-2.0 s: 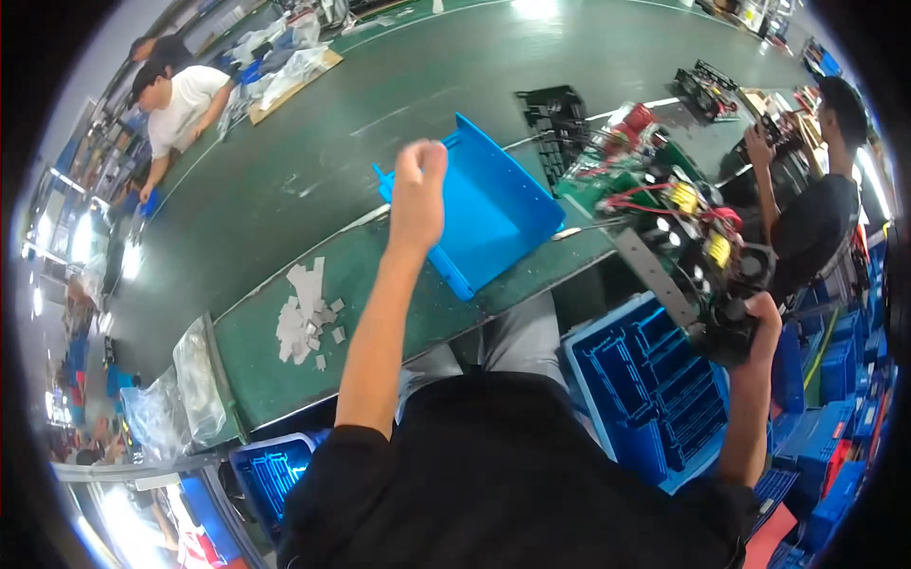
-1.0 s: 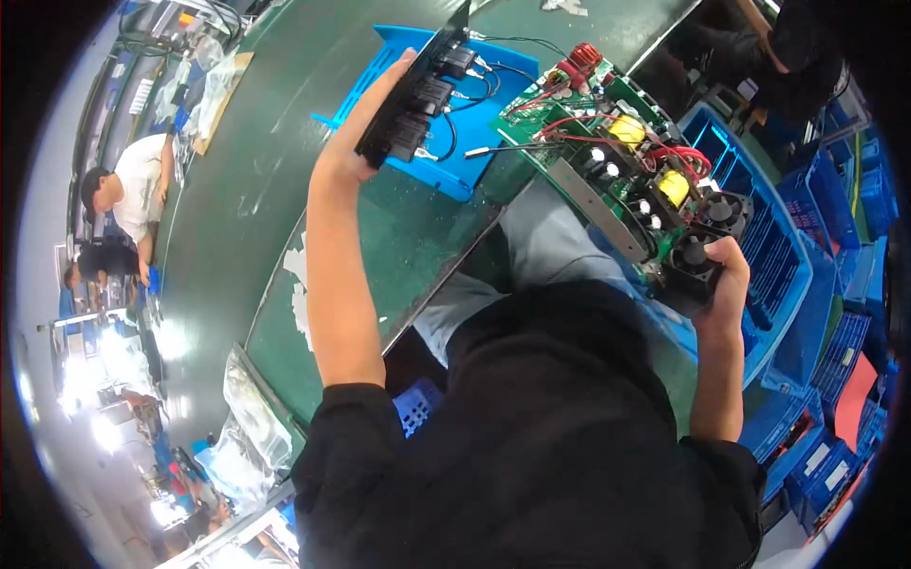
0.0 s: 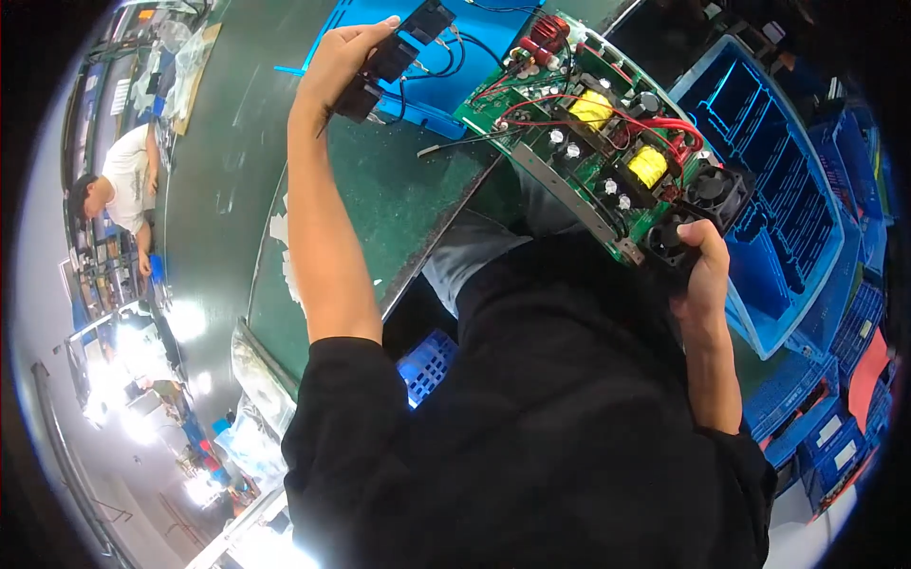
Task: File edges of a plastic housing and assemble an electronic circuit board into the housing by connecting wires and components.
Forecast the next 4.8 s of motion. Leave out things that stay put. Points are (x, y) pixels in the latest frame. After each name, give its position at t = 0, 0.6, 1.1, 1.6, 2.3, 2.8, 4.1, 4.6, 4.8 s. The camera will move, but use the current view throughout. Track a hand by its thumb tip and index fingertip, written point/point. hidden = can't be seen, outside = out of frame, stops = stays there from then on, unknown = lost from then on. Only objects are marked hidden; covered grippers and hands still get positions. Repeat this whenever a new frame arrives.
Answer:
green circuit board with fans and wired black panel: (605, 149) (601, 120) (607, 104) (601, 113) (595, 117) (602, 118) (597, 112) (588, 124) (585, 126)
left hand: (393, 20)/(397, 44) (394, 28)/(383, 59) (398, 18)/(402, 47) (392, 29)/(395, 55) (400, 24)/(405, 49) (398, 28)/(402, 55) (398, 24)/(404, 52) (397, 30)/(392, 63) (398, 30)/(400, 59)
right hand: (690, 227)/(670, 206) (687, 213)/(678, 180) (693, 203)/(682, 174) (698, 202)/(682, 176) (688, 210)/(674, 186) (689, 209)/(678, 180) (694, 208)/(683, 176) (696, 207)/(676, 187) (688, 211)/(667, 194)

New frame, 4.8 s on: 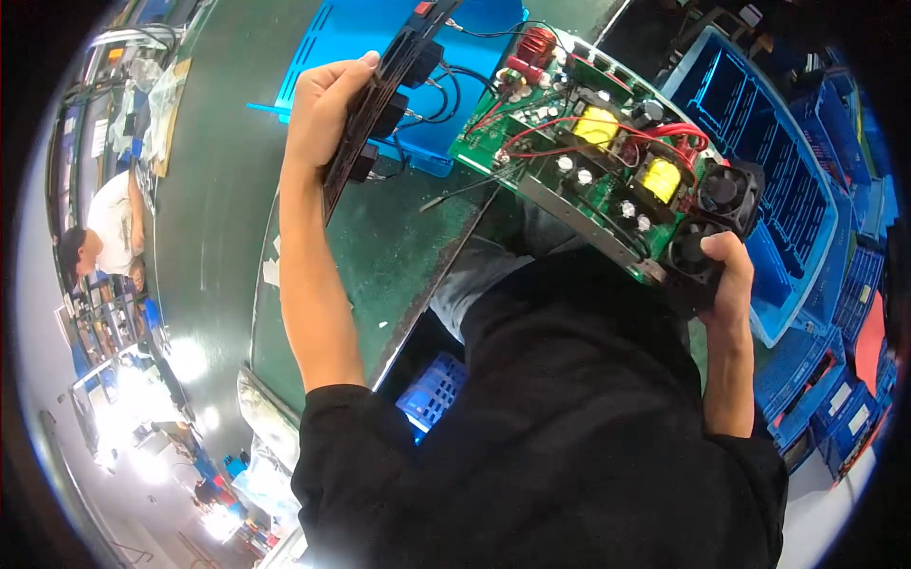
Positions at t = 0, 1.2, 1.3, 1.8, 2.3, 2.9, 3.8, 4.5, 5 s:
blue housing shell: (413, 78) (413, 78) (413, 78) (394, 92) (394, 87) (389, 73) (448, 67) (389, 154) (380, 200)
green circuit board with fans and wired black panel: (605, 156) (684, 121) (693, 135) (630, 153) (614, 79) outside (414, 4) (303, 288) (326, 325)
left hand: (375, 54)/(381, 89) (380, 46)/(388, 81) (383, 49)/(394, 86) (284, 86)/(265, 92) (284, 107)/(278, 104) (267, 82)/(277, 91) (246, 70)/(297, 94) (240, 311)/(265, 291) (339, 469)/(339, 471)
right hand: (710, 236)/(686, 215) (709, 224)/(693, 183) (712, 227)/(694, 188) (719, 228)/(701, 191) (717, 172)/(695, 140) (623, 68)/(614, 75) (552, 41)/(623, 20) (486, 170)/(462, 185) (499, 205)/(470, 204)

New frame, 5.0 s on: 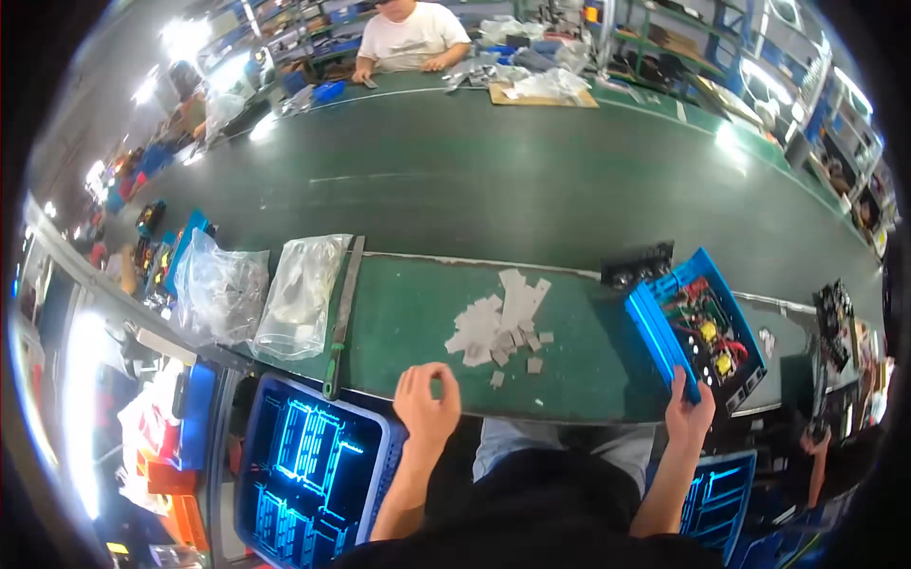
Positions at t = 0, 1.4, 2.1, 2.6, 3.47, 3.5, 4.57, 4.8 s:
blue housing shell: (693, 330) (497, 150) (486, 134) (457, 118) (418, 120) stops
green circuit board with fans and wired black panel: (710, 339) (507, 140) (493, 125) (462, 109) (422, 108) stops
left hand: (449, 369)/(448, 369) (422, 348)/(419, 340) (426, 348)/(423, 341) (431, 360)/(428, 355) (423, 368)/(421, 368) (423, 368)/(422, 368) (421, 365)/(420, 365) (427, 374)/(425, 375)
right hand: (703, 380)/(690, 369) (545, 161)/(531, 174) (519, 137)/(509, 150) (481, 118)/(469, 126) (531, 234)/(521, 237) (533, 236)/(524, 240) (588, 239)/(579, 242) (633, 275)/(623, 277)

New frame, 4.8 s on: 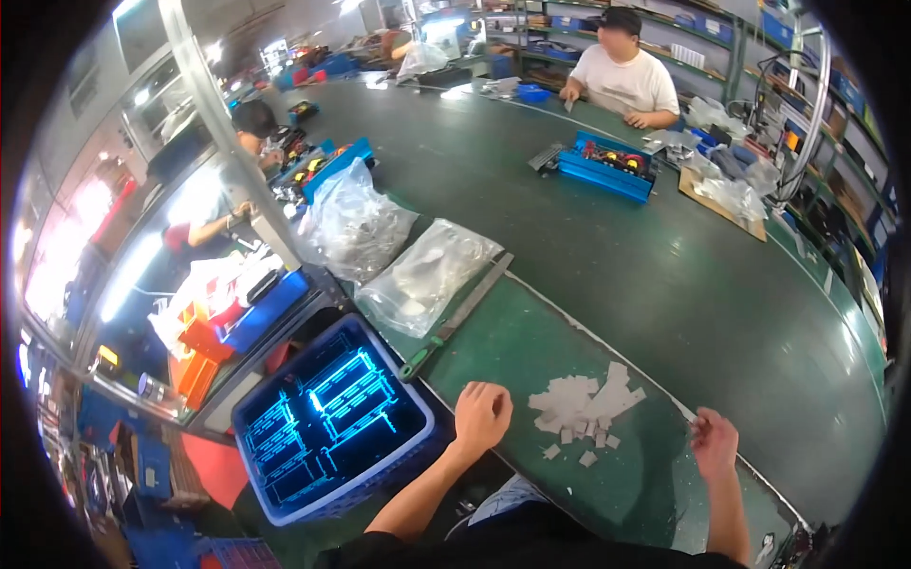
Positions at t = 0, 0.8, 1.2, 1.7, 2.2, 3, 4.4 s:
left hand: (506, 399)/(504, 399) (509, 409)/(506, 411) (519, 407)/(516, 408) (536, 395)/(533, 399) unknown

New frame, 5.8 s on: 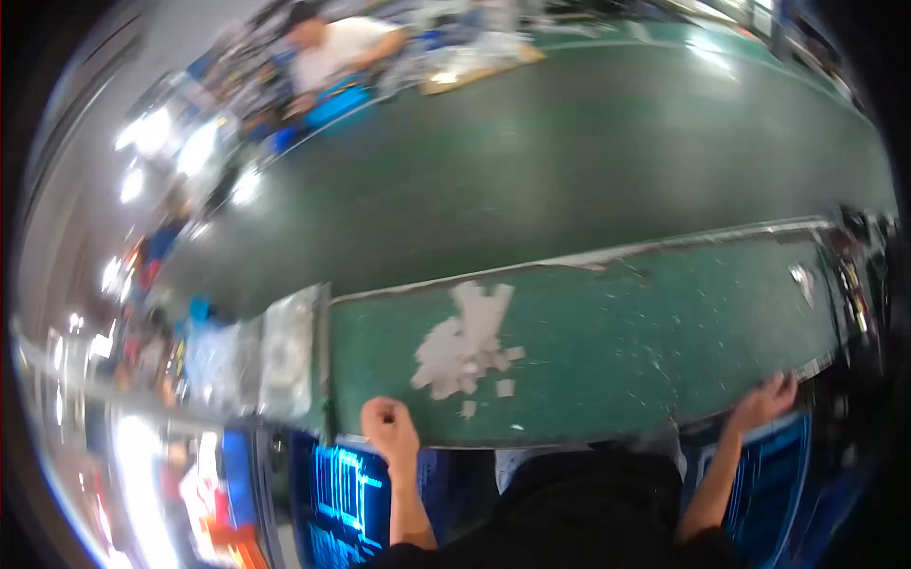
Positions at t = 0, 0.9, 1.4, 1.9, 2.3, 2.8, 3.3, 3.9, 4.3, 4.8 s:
green circuit board with fans and wired black panel: (851, 292) (851, 292) (856, 257) (865, 264) (818, 310) (690, 328) (699, 315) stops
long gray insulating strip: hidden hidden hidden hidden hidden hidden hidden (480, 312) (497, 299) (677, 453)
left hand: (394, 405)/(392, 409) (424, 366)/(415, 375) (395, 396)/(394, 398) (392, 403)/(387, 402) (389, 397)/(384, 395) (420, 421)/(414, 420) (468, 335)/(450, 332) (487, 323)/(475, 321) (493, 316)/(480, 303) (666, 455)/(673, 438)
right hand: (779, 370)/(789, 365) (826, 320)/(824, 327) (861, 307)/(856, 308) (873, 307)/(868, 305) (854, 343)/(846, 344) (760, 346)/(761, 351) (783, 390)/(787, 375) (786, 409)/(787, 397) (780, 425)/(784, 407) (697, 444)/(690, 429)

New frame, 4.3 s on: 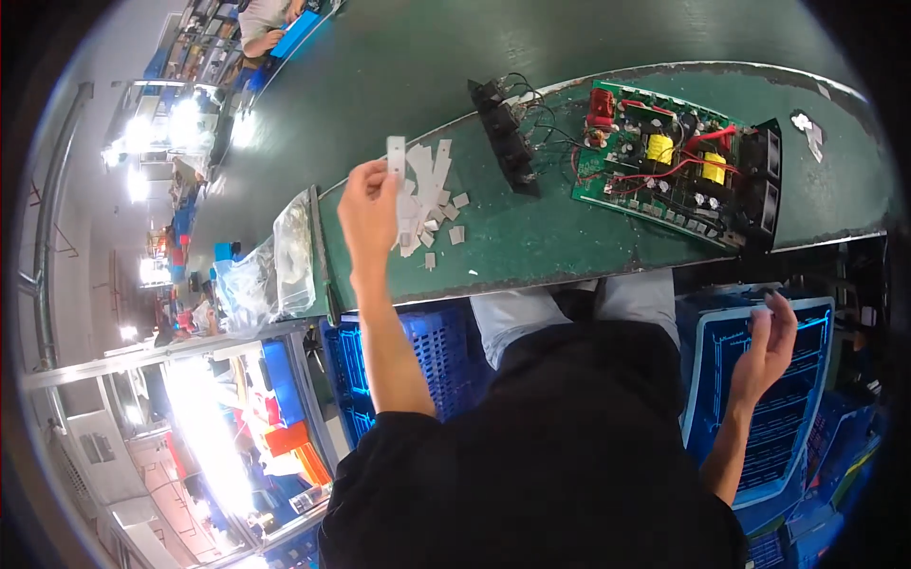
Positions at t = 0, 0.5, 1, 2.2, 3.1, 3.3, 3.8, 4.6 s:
long gray insulating strip: (396, 159) (602, 308) (641, 278) (657, 204) (662, 203) (664, 208) (659, 204) (624, 231)
left hand: (395, 175)/(387, 167) (589, 308)/(600, 290) (605, 272)/(601, 265) (622, 193)/(614, 188) (624, 190)/(614, 189) (631, 196)/(610, 193) (626, 197)/(601, 196) (451, 258)/(442, 260)
right hand: (764, 310)/(774, 289) (628, 301)/(625, 283) (679, 290)/(682, 278) (698, 220)/(704, 220) (701, 220)/(715, 223) (669, 222)/(717, 215) (669, 207)/(738, 183) (639, 289)/(641, 279)

